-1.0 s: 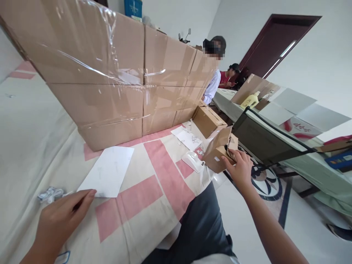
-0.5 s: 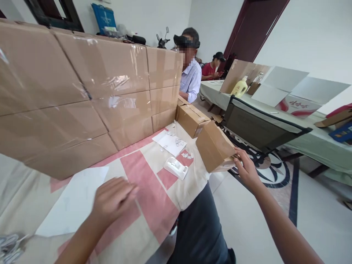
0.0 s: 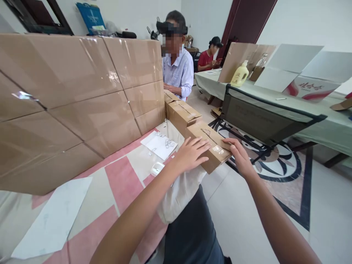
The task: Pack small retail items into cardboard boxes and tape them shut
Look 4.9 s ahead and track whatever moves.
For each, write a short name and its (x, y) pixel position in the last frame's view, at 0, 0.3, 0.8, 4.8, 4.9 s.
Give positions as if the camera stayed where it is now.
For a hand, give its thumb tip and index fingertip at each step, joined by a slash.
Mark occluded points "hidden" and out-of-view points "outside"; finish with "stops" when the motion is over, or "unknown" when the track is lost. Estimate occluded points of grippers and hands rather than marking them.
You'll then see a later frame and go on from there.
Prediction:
brown cardboard box with torn flap: (209, 145) (212, 143) (211, 144) (186, 146) (186, 146)
left hand: (209, 157)/(212, 146) (208, 154)/(211, 147) (199, 130)/(202, 128) unknown
right hand: (229, 147)/(224, 142) (222, 149)/(222, 142) (223, 150)/(220, 146) unknown

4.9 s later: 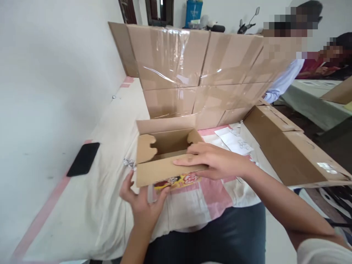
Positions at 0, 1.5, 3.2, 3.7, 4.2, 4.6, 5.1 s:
brown cardboard box with exposed corrugated patch: (167, 153) (187, 154) (185, 155) (188, 155) (190, 156) (188, 166) (186, 164)
yellow snack box: (176, 181) (237, 132) (193, 160) (193, 160) hidden hidden hidden
left hand: (164, 186)/(150, 175) (189, 172)/(179, 162) (180, 176)/(167, 167) (187, 184)/(172, 162) unknown
right hand: (189, 170)/(171, 163) (253, 151)/(240, 136) (218, 152)/(224, 152) (249, 154)/(217, 154) (223, 156)/(221, 139) (229, 159)/(222, 158) (254, 162)/(247, 165)

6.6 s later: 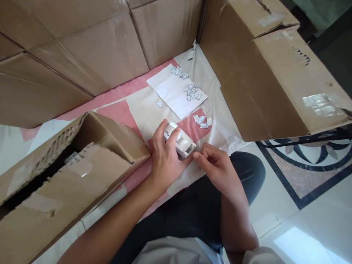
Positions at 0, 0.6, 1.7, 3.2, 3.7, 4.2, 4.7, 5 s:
brown cardboard box with exposed corrugated patch: (63, 187) (63, 187) (63, 187) (63, 187) (63, 187) (75, 173) (67, 175) (59, 179)
left hand: (197, 152)/(180, 127) (196, 151)/(180, 127) (196, 150)/(182, 127) (120, 235)/(123, 237) outside outside outside outside
right hand: (194, 152)/(210, 167) (192, 151)/(206, 167) (192, 152)/(197, 168) (131, 232)/(137, 247) (83, 262)/outside (1, 227)/outside (2, 223)/outside (0, 226)/outside

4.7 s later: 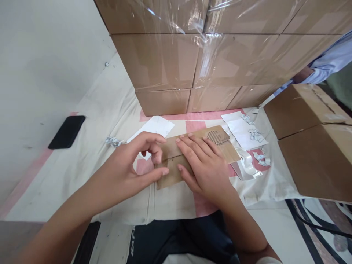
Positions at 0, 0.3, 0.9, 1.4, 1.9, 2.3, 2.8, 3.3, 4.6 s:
strip of clear tape: (160, 164) (162, 161) (172, 186) (167, 183) (160, 180) (163, 200) (162, 205) (166, 190) (163, 158)
left hand: (164, 165)/(166, 145) (165, 162)/(169, 148) (166, 185)/(179, 185) (157, 180)/(167, 172) (151, 169)/(165, 150) (150, 182)/(171, 166) (144, 191)/(165, 175) (148, 181)/(166, 168) (163, 164)/(171, 135)
right hand: (179, 164)/(175, 142) (180, 165)/(176, 143) (179, 195)/(173, 198) (175, 191)/(184, 203) (176, 182)/(162, 177) (173, 201)/(166, 198) (166, 218)/(165, 222) (173, 202)/(181, 217) (172, 165)/(172, 145)

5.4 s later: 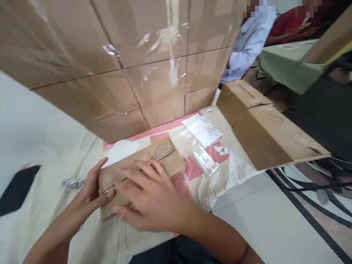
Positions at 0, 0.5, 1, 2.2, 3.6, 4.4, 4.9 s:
brown cardboard box with exposed corrugated patch: (142, 175) (145, 169) (150, 162) stops
white tape dispenser: (205, 160) (205, 160) (205, 160) (205, 160) (205, 160) (205, 160) (214, 151)
right hand: (121, 204)/(122, 184) (219, 125)/(212, 125) (213, 129)/(209, 130) (210, 119)/(207, 118) (205, 115)/(204, 116) (203, 117)/(202, 119) (204, 118)/(202, 118)

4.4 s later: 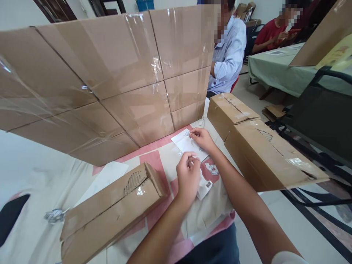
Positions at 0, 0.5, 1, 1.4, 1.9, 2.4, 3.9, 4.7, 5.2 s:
white tape dispenser: (202, 186) (204, 169) (209, 177) (204, 191) (204, 199) (194, 184) (192, 178) stops
small blue-bordered label: (190, 134) (190, 133) (196, 131) (195, 131) (195, 132) (194, 131) (187, 140) (186, 140) (187, 137)
left hand: (194, 160)/(196, 159) (195, 149)/(191, 149) (212, 168)/(205, 166) (202, 191)/(201, 172) (197, 191)/(212, 180) (188, 184)/(201, 168) (186, 142)/(187, 140) (185, 142)/(186, 141) (186, 140)/(186, 136)
right hand: (189, 134)/(189, 136) (190, 134)/(188, 135) (196, 131)/(195, 132) (196, 132)/(195, 133) (195, 132)/(194, 133) (195, 131)/(193, 132) (189, 138)/(187, 141) (189, 139)/(186, 142) (189, 135)/(188, 138)

